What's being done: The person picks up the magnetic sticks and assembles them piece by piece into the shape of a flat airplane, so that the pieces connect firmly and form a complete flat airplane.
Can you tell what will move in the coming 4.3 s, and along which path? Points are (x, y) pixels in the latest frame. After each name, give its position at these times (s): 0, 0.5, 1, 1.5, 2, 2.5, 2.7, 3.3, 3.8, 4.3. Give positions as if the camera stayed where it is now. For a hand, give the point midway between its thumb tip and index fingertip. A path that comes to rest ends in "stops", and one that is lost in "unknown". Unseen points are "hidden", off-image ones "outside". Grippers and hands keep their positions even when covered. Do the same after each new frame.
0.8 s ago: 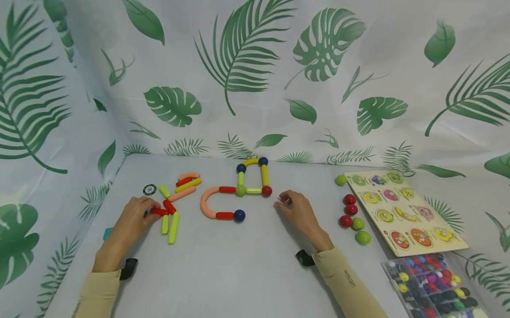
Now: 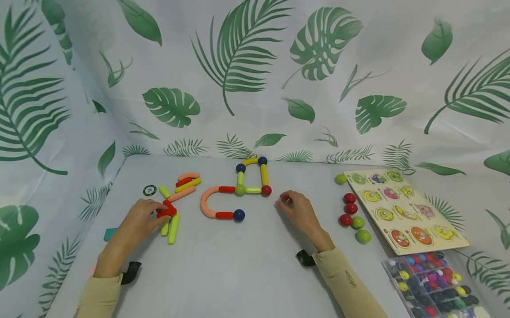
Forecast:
short red magnetic stick: (167, 212) (229, 220) (257, 230) (257, 232) (256, 232) (255, 231) (254, 231) (243, 229) (238, 232) (239, 230)
left hand: (179, 216) (238, 223) (267, 232) (266, 234) (247, 219) (244, 216) stops
right hand: (286, 200) (290, 202) (291, 202) (290, 203) (283, 211) (265, 229) (262, 233) (253, 229) (249, 229) (254, 224)

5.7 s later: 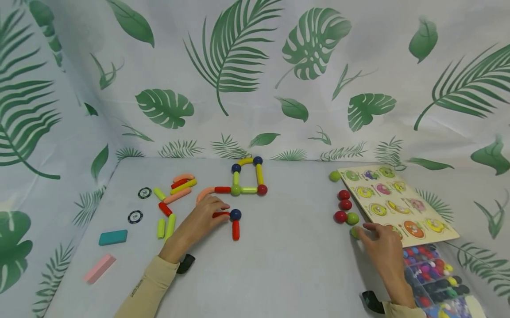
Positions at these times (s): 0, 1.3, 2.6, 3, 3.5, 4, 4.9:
green magnetic ball: (356, 232) (266, 233) (238, 248) stops
left hand: (238, 213) (241, 224) (246, 228) (246, 228) (246, 229) (231, 222) (186, 179)
right hand: (367, 228) (273, 231) (247, 247) (245, 245) (246, 246) (251, 243) (263, 238)

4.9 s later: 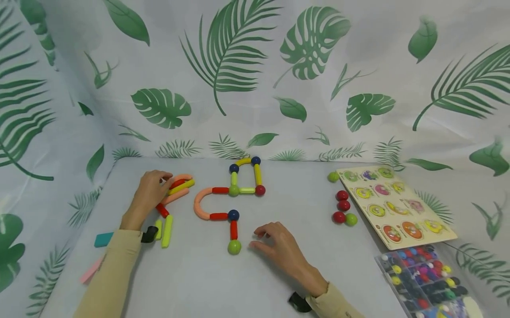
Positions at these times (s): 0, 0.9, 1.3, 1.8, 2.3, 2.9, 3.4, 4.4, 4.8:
curved pink magnetic stick: (180, 177) (180, 177) (203, 181) (256, 216) (262, 228) (261, 228) (264, 225) (264, 233) (255, 253)
left hand: (183, 180) (186, 178) (210, 184) (259, 216) (266, 228) (241, 225) (241, 229) (244, 243) (244, 244)
right hand: (261, 239) (267, 234) (275, 228) (289, 220) (286, 223) (273, 232) (274, 228) (274, 236) (266, 255)

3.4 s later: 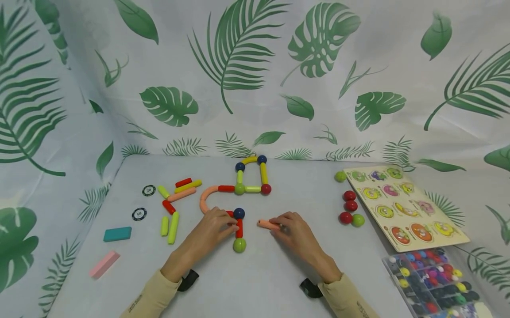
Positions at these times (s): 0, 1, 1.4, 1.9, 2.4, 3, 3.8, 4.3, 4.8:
curved pink magnetic stick: (269, 224) (270, 232) (260, 252) stops
red magnetic ball: (345, 217) (345, 217) (345, 217) (345, 217) (345, 217) (344, 217) (342, 217) (321, 220) (289, 232)
left hand: (246, 227) (249, 241) stops
right hand: (279, 227) (280, 235) (271, 254) (267, 256) (272, 252) (330, 214) (351, 217) (328, 220) (297, 233)

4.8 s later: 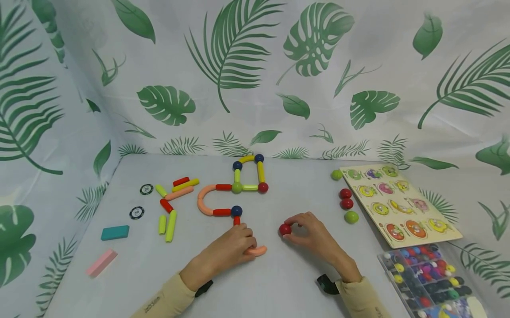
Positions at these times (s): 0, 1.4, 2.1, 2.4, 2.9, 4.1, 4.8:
red magnetic ball: (285, 230) (269, 240) stops
long lime magnetic stick: (171, 226) (171, 226) (171, 226) (171, 226) (171, 226) (241, 209) (261, 217)
left hand: (264, 253) (262, 250) (179, 208) (176, 207) (181, 217) (256, 207) (273, 216)
right hand: (294, 230) (279, 241) (282, 240) (283, 240) (283, 240) (289, 234) (294, 227)

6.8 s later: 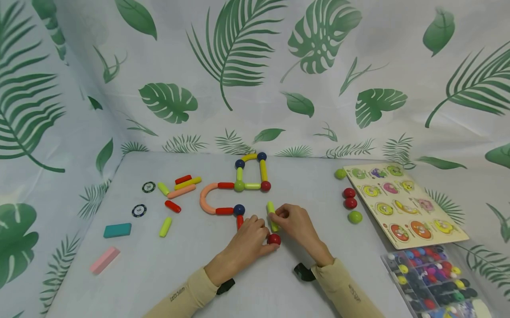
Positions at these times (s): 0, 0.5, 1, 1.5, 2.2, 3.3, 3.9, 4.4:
green magnetic ball: (355, 217) (355, 217) (355, 217) (355, 217) (355, 216) (289, 203) (272, 202) (272, 203)
left hand: (280, 243) (280, 243) (279, 245) (278, 238) (274, 232) (284, 229) stops
right hand: (282, 216) (282, 220) (280, 222) (320, 206) (362, 214) (298, 201) (281, 200) (280, 201)

